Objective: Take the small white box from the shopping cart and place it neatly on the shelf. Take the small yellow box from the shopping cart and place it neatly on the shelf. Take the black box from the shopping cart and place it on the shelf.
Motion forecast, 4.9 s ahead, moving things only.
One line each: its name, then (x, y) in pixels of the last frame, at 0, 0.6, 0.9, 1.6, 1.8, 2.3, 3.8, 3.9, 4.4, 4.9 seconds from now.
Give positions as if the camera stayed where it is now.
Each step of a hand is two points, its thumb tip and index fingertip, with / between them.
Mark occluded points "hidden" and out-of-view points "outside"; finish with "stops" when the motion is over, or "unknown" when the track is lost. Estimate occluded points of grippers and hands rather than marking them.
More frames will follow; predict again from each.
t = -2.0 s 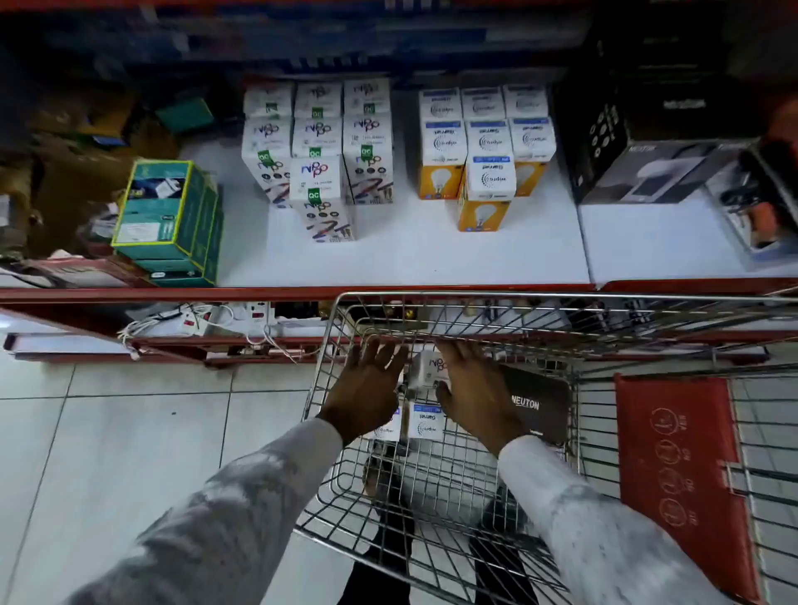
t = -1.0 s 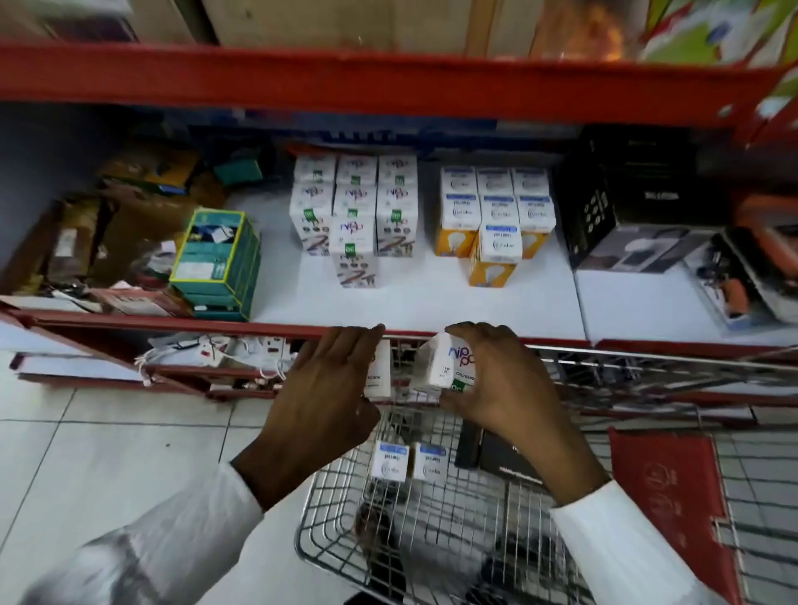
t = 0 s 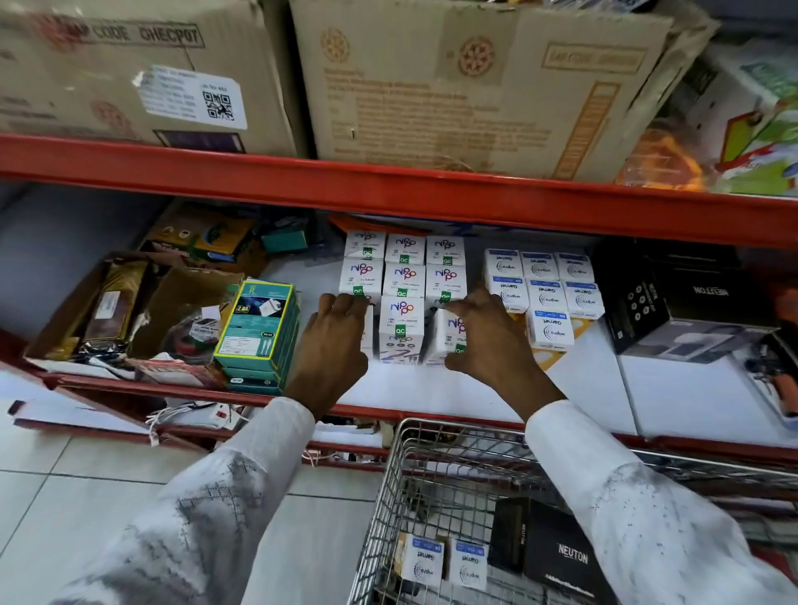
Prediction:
small yellow and white bulb box: (420, 560) (420, 560) (420, 560) (420, 560) (430, 559) (477, 492) (502, 341) stops
small yellow and white bulb box: (468, 564) (468, 564) (468, 564) (468, 564) (470, 573) (607, 503) (586, 344) stops
black Neuton box: (555, 549) (555, 549) (555, 549) (555, 549) (555, 549) (555, 549) (555, 549) (555, 549) (555, 549) (584, 552)
left hand: (347, 361)/(362, 309) (361, 365)/(370, 308) (411, 490)/(421, 415) (411, 577)/(433, 527) (410, 578)/(433, 528) (491, 540)/(499, 473) (546, 399)/(537, 337) (568, 447)/(556, 374) (584, 588)/(546, 519) (551, 518)/(563, 550)
right hand: (445, 364)/(448, 305) (452, 375)/(453, 318) (468, 491)/(487, 429) (476, 593)/(463, 542) (482, 599)/(468, 550) (599, 545)/(600, 468) (615, 412)/(628, 351) (623, 456)/(642, 392) (622, 593)/(638, 545) (689, 554)/(654, 548)

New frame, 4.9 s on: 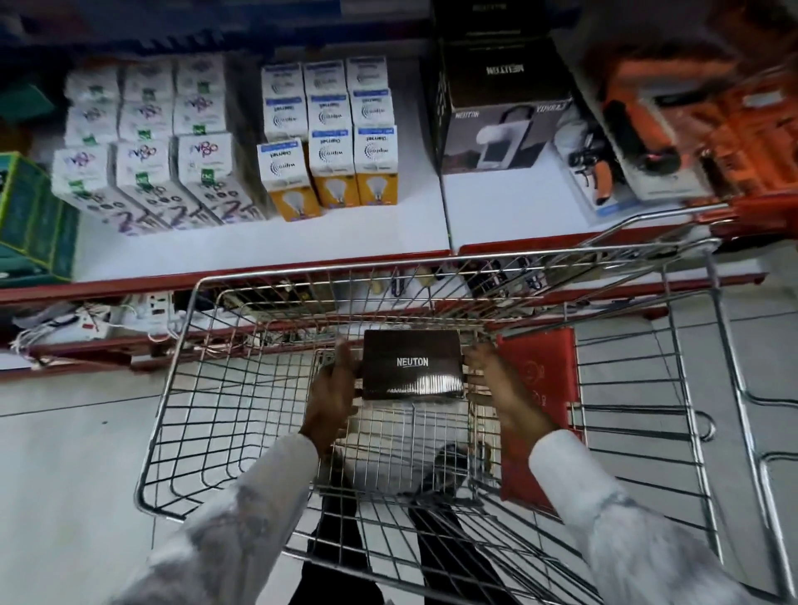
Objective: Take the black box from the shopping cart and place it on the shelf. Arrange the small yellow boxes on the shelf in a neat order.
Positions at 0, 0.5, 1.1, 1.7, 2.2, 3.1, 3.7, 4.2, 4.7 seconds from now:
black Neuton box: (413, 365) (440, 284) (520, 176) (507, 169) (506, 168) (526, 168) stops
left hand: (342, 339)/(370, 365) (254, 209)/(363, 283) (454, 155)/(472, 166) (477, 179)/(462, 167) (476, 177)/(462, 164) (296, 207)/(291, 201) (289, 164)/(299, 190) stops
right hand: (479, 343)/(460, 348) (593, 234)/(534, 246) (647, 95)/(596, 131) (576, 170)/(578, 145) (578, 171)/(578, 143) (383, 164)/(408, 173) (373, 140)/(389, 165) (382, 156)/(379, 160) (384, 151)/(376, 154)

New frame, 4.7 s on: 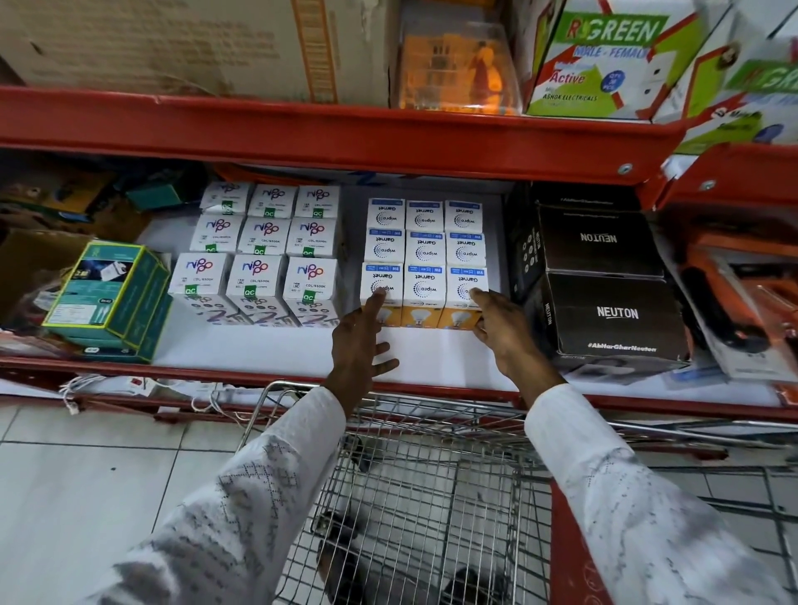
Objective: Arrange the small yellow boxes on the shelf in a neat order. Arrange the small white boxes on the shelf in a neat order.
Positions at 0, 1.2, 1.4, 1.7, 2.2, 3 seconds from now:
left hand: (383, 293)/(385, 310) (197, 317)/(184, 326) (169, 290)/(172, 306) (173, 278)/(191, 291) (179, 276)/(202, 294) (189, 281)/(210, 297)
right hand: (473, 292)/(467, 296) (352, 325)/(361, 313) (317, 307)/(338, 308) (308, 290)/(332, 303) (302, 289)/(323, 292) (302, 288)/(302, 298)

